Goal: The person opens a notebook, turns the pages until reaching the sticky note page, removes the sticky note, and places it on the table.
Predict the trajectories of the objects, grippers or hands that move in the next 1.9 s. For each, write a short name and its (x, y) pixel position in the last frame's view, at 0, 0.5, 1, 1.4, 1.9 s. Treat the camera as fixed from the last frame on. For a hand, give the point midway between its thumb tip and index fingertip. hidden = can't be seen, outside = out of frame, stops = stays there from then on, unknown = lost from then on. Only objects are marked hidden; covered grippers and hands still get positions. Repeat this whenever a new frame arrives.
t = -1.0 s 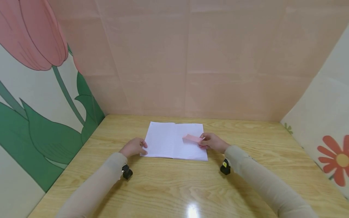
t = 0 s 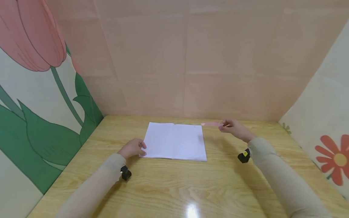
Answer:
pink sticky note: (212, 125) (217, 134) (216, 136) stops
right hand: (226, 129) (232, 138) (231, 140) stops

